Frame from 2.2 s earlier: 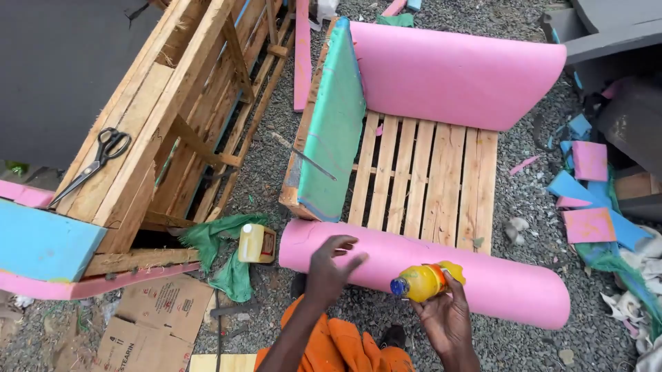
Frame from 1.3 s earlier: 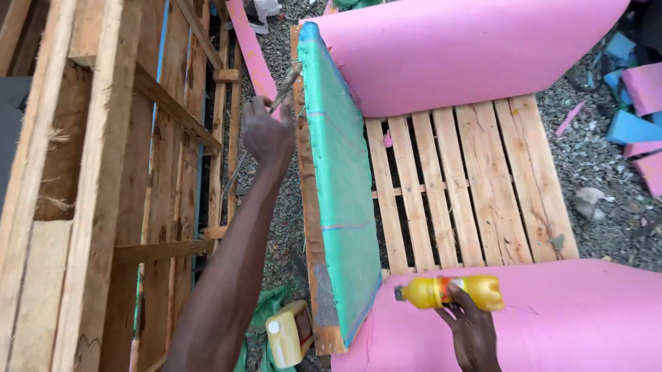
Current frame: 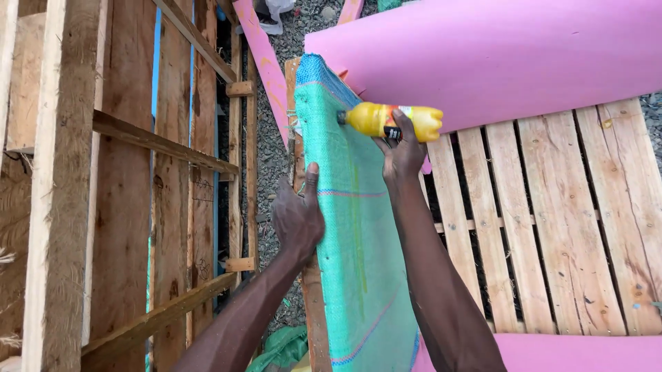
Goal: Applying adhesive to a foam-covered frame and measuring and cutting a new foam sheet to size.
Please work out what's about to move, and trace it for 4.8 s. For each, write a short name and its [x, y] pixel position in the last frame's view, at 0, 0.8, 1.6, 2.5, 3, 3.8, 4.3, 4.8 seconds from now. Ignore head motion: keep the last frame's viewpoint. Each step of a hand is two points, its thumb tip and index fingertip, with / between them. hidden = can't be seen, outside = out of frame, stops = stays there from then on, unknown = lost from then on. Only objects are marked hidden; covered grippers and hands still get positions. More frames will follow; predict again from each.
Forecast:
yellow plastic glue bottle: [393, 122] [404, 82] [418, 124] [422, 260] [417, 288] [444, 239] [445, 271] [430, 333]
long knife with wrapped handle: [292, 165] [298, 165] [304, 151] [303, 147] [308, 149] [308, 144] [312, 147] [307, 155]
left hand: [319, 170]/[302, 192] [321, 173]/[289, 183] [321, 161]/[309, 173] [322, 157]/[312, 174] [333, 157]/[326, 174] [332, 155]/[330, 177] [337, 156]/[331, 185] [337, 169]/[322, 182]
right hand: [397, 109]/[407, 113] [406, 74]/[419, 73] [424, 119]/[428, 120] [424, 257]/[423, 250] [418, 285]/[422, 262] [448, 230]/[454, 238] [448, 263]/[456, 273] [435, 321]/[433, 326]

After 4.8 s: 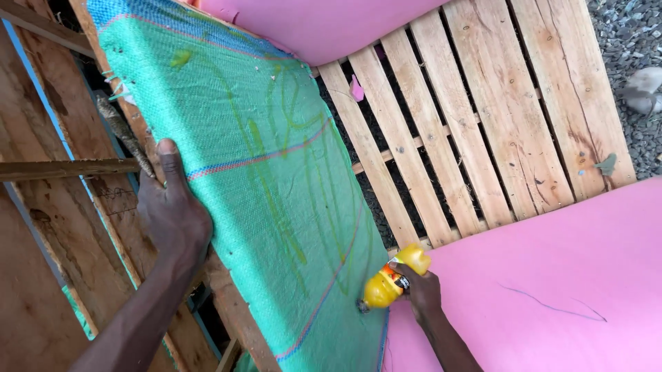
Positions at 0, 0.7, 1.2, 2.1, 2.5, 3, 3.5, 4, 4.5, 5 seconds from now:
yellow plastic glue bottle: [394, 279] [411, 246] [388, 307] [312, 166] [353, 265] [371, 298] outside outside outside outside
long knife with wrapped handle: [128, 139] [130, 139] [148, 157] [147, 163] [144, 153] [134, 147] [157, 135] outside outside outside
left hand: [166, 148]/[181, 167] [168, 147]/[183, 168] [166, 150]/[185, 169] [125, 151]/[190, 176] [128, 146]/[188, 172] [130, 157]/[184, 179] [160, 141]/[204, 162] outside outside outside
right hand: [396, 266]/[397, 270] [408, 237]/[424, 242] [400, 296]/[397, 297] [398, 132]/[321, 132] [415, 225]/[351, 235] [429, 273]/[384, 270] outside outside outside outside

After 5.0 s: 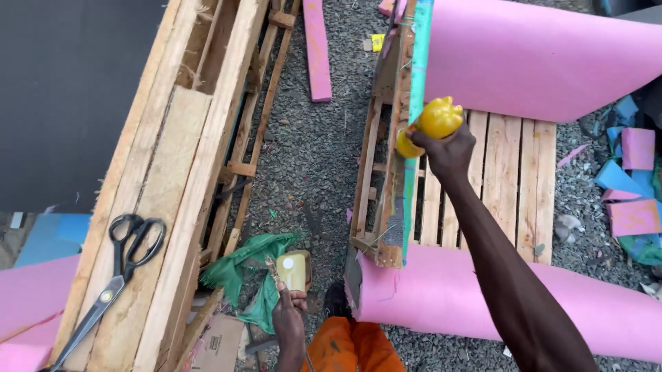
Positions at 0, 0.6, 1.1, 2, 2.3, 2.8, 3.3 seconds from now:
yellow plastic glue bottle: [429, 126] [439, 223] [464, 259] [452, 243] [460, 168] [443, 113] [438, 39]
long knife with wrapped handle: [277, 281] [275, 289] [269, 293] [277, 299] [258, 273] [315, 148] [320, 99]
left hand: [277, 285]/[306, 299] [275, 297]/[299, 316] [267, 296]/[288, 320] [277, 304]/[293, 330] [256, 278]/[273, 302] [313, 153]/[331, 182] [317, 101]/[335, 129]
right hand: [411, 133]/[434, 117] [420, 228]/[437, 212] [466, 251]/[473, 255] [459, 237]/[457, 241] [464, 161]/[467, 164] [426, 115]/[443, 108] [421, 40]/[441, 35]

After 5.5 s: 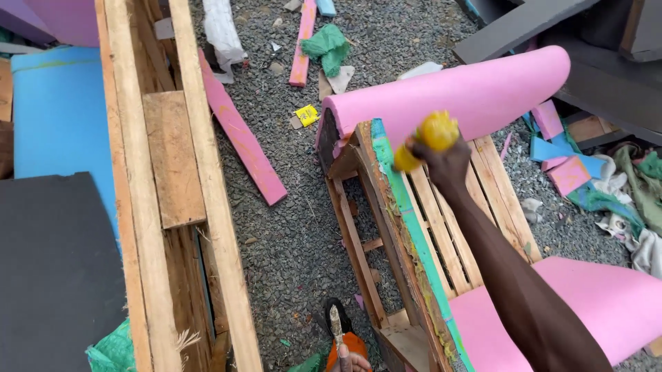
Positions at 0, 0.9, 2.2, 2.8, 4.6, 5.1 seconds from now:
yellow plastic glue bottle: [426, 141] [457, 224] outside [460, 242] [419, 202] [428, 241]
long knife with wrapped handle: [338, 333] outside outside [365, 349] hidden hidden
left hand: [341, 347]/[365, 366] outside outside [365, 362]/outside unknown
right hand: [412, 143]/[424, 130] [439, 229]/[457, 214] outside/[519, 371] [451, 240]/[462, 235] [420, 195]/[427, 198] [428, 231]/[434, 238]

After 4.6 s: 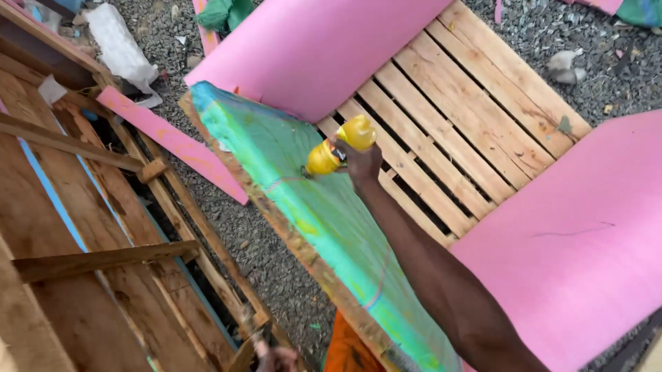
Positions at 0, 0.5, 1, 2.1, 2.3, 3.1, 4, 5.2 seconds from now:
yellow plastic glue bottle: [339, 147] [387, 181] [326, 90] outside [478, 314] [502, 295] [502, 350] [479, 305]
long knife with wrapped handle: hidden hidden [267, 321] outside outside outside outside outside
right hand: [333, 139]/[350, 135] [380, 171]/[397, 173] [317, 86]/[322, 81] outside [466, 305]/[466, 302] [526, 278]/[508, 281] [536, 341]/[507, 328] [492, 294]/[466, 289]

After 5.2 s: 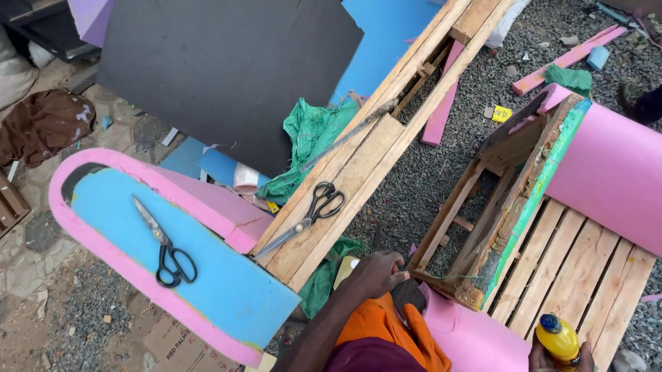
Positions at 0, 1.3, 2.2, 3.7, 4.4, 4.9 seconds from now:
yellow plastic glue bottle: [559, 339] outside outside outside outside outside
left hand: [404, 276]/[399, 265] [404, 331]/[404, 318] outside/[379, 366] outside/[369, 362] outside outside
right hand: [587, 336]/[555, 329] outside outside outside outside outside

